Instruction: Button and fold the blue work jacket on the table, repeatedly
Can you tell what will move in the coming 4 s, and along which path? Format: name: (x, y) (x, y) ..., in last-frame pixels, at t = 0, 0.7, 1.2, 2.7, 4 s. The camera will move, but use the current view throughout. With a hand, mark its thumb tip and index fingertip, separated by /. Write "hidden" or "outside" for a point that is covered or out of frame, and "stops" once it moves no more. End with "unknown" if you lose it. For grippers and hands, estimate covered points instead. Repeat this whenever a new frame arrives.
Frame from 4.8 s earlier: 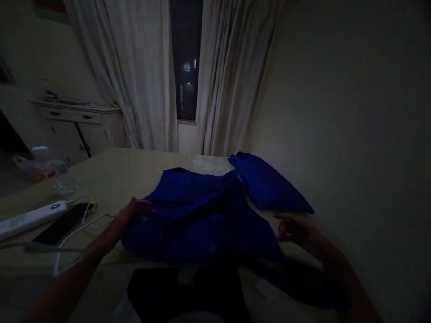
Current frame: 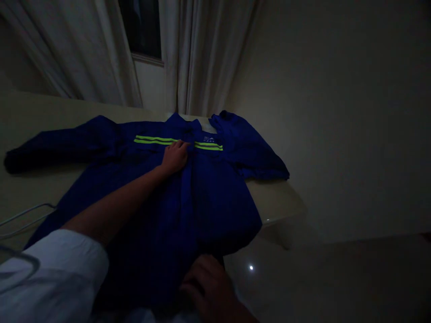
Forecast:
blue work jacket with yellow-green stripes: (172, 197) (169, 200) (167, 202) (173, 194) (167, 169)
left hand: (187, 150)/(191, 143) (185, 223)/(190, 200) (180, 292)/(194, 253) (177, 198)/(179, 175) (185, 178)/(191, 172)
right hand: (179, 286)/(182, 283) (177, 292)/(180, 299) (176, 297)/(183, 293) (201, 176)/(208, 167) unknown

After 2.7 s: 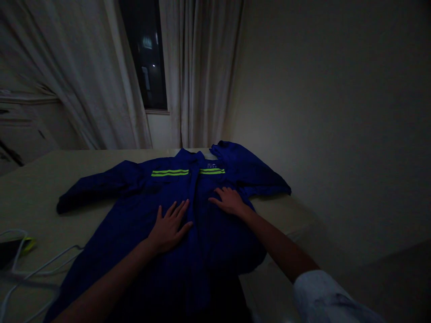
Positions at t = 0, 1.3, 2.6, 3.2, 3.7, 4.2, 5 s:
blue work jacket with yellow-green stripes: (185, 220) (179, 198) (181, 225) (180, 227) (181, 232) stops
left hand: (190, 223)/(189, 201) (195, 204)/(200, 197) (189, 200)/(194, 191) (179, 310)/(177, 303) (187, 315)/(182, 307) (188, 304)/(183, 315) (189, 306)/(183, 317)

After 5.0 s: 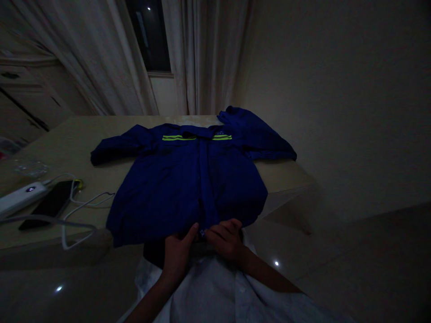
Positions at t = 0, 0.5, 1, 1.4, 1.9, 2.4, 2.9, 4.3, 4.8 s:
left hand: (200, 223)/(196, 231) (201, 226)/(198, 233) (200, 228)/(195, 236) (198, 231)/(190, 243) (201, 234)/(197, 239) (202, 237)/(195, 242) (204, 238)/(203, 236) unknown
right hand: (209, 236)/(203, 234) (207, 234)/(205, 233) (204, 235)/(203, 236) (202, 237)/(203, 237) (200, 232)/(202, 233) (198, 227)/(202, 228) (202, 220)/(205, 223) (218, 138)/(218, 136) (256, 143)/(257, 142)

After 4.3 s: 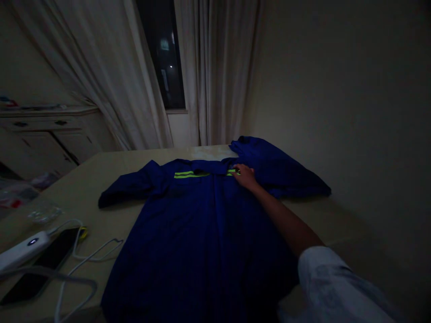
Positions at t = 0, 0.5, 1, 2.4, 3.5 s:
blue work jacket with yellow-green stripes: (205, 229) (209, 228) (207, 227) (209, 223) (205, 219)
right hand: (232, 172)/(233, 169) (277, 176)/(278, 175) (276, 177)/(276, 175) (227, 184)/(216, 181) (244, 170)/(246, 161)

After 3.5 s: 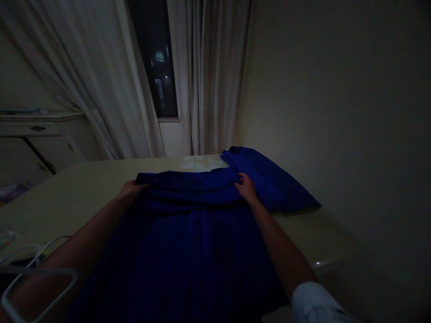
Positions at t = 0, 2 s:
blue work jacket with yellow-green stripes: (192, 238) (190, 262)
left hand: (151, 184)/(147, 183) (47, 312)/(59, 256)
right hand: (234, 182)/(237, 172) (310, 195)/(300, 180)

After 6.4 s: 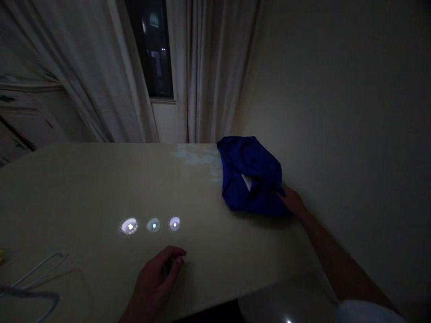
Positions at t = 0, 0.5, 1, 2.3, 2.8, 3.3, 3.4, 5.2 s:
plain blue work trousers: (253, 177) (209, 209) (201, 213) (112, 161) (112, 162) (102, 159) (101, 159) (107, 159)
left hand: (181, 258)/(183, 255) (162, 258)/(165, 246) (204, 274)/(211, 240) (153, 225)/(154, 224) (84, 181)/(82, 184) (96, 172)/(70, 168) (112, 176)/(93, 170) (165, 168)/(164, 163)
right hand: (274, 192)/(273, 189) (202, 281)/(205, 254) (254, 183)/(262, 174) (149, 171)/(161, 159) (164, 178)/(168, 162) (164, 175)/(166, 166) (166, 173)/(168, 164) unknown

